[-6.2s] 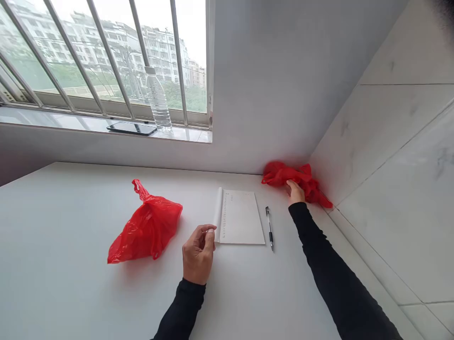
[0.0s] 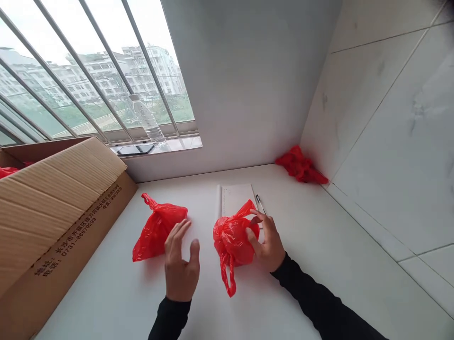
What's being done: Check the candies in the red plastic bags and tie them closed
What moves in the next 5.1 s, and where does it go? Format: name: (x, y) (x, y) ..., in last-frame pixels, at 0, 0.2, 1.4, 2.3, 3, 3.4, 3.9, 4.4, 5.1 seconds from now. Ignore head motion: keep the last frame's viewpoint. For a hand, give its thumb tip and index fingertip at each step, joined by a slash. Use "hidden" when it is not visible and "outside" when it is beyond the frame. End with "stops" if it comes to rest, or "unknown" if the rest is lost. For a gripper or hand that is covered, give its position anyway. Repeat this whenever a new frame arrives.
red plastic bag of candies: (235, 240) (240, 243) (232, 253) (232, 248) (229, 255) (226, 283) (237, 285) (236, 284) (232, 279)
right hand: (251, 230)/(251, 214) (252, 232)/(248, 224) (247, 239)/(244, 239) (259, 227)/(259, 221) (262, 205)/(259, 204) (234, 269)/(233, 272) (244, 275)/(231, 261) (251, 261)/(243, 263) (228, 279)/(224, 262)

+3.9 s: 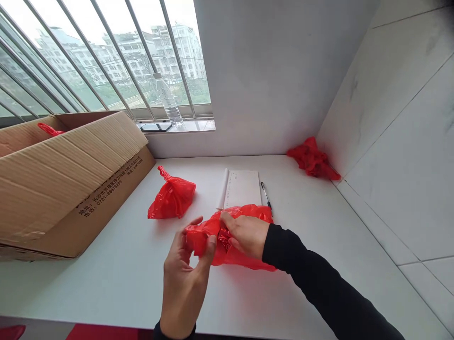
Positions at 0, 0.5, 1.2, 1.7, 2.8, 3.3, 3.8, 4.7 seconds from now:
left hand: (218, 238)/(198, 220) (208, 242)/(196, 242) (186, 236)/(191, 260) (184, 237)/(187, 221) (184, 236)/(192, 261) (181, 239)/(191, 260) (184, 240)/(191, 261) (180, 240)/(190, 257)
right hand: (234, 238)/(225, 227) (243, 230)/(236, 231) (220, 241)/(219, 228) (234, 225)/(238, 230) (238, 228)/(232, 226) (231, 218)/(224, 215) (240, 232)/(233, 220) (227, 219)/(229, 221)

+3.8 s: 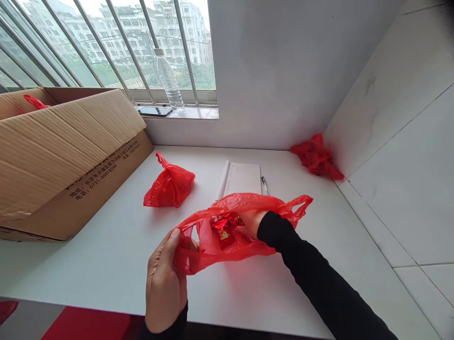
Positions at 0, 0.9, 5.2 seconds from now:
right hand: (238, 226)/(232, 214) (225, 212)/(227, 214) unknown

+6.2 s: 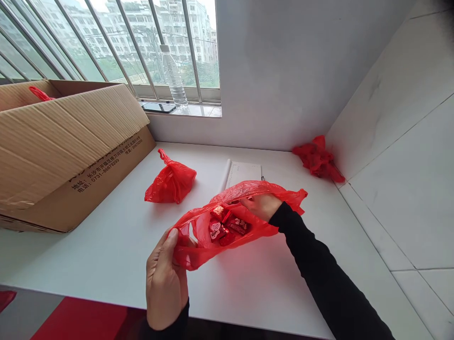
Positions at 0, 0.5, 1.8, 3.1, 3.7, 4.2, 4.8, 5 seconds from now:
red plastic bag of candies: (230, 223) (230, 224) (226, 225) (228, 225) (217, 224) (201, 222) (237, 228) (256, 235)
left hand: (179, 230)/(188, 245) (180, 230)/(189, 246) (180, 231)/(185, 246) (178, 233)/(183, 249) (147, 228)/(162, 238) (81, 202)/(110, 199) (170, 198)/(190, 189) (220, 207)/(220, 175)
right hand: (245, 200)/(240, 203) (234, 214)/(238, 207) (219, 216)/(218, 218) (225, 210)/(224, 215) (272, 216)/(252, 193) (273, 190)/(269, 196) (276, 188)/(273, 178) (271, 190)/(269, 194)

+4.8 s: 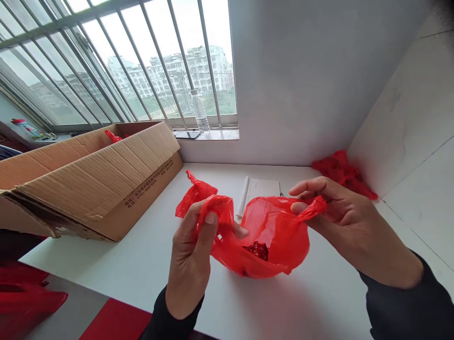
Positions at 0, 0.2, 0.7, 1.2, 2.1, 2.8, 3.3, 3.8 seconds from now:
red plastic bag of candies: (262, 241) (279, 248) (282, 265) (276, 254) (264, 252) (253, 246) (250, 249) (237, 225)
left hand: (210, 213)/(223, 207) (247, 222)/(245, 194) (283, 243)/(281, 236) (268, 210)/(264, 227) (237, 231)/(253, 206) (220, 242)/(226, 217) (229, 253)/(221, 223) (226, 203)/(228, 206)
right hand: (294, 207)/(291, 197) (290, 209)/(289, 212) (279, 240)/(264, 213) (269, 214)/(259, 204) (256, 219)/(245, 212) (260, 205)/(260, 210) (261, 201)/(264, 201) (274, 184)/(274, 176)

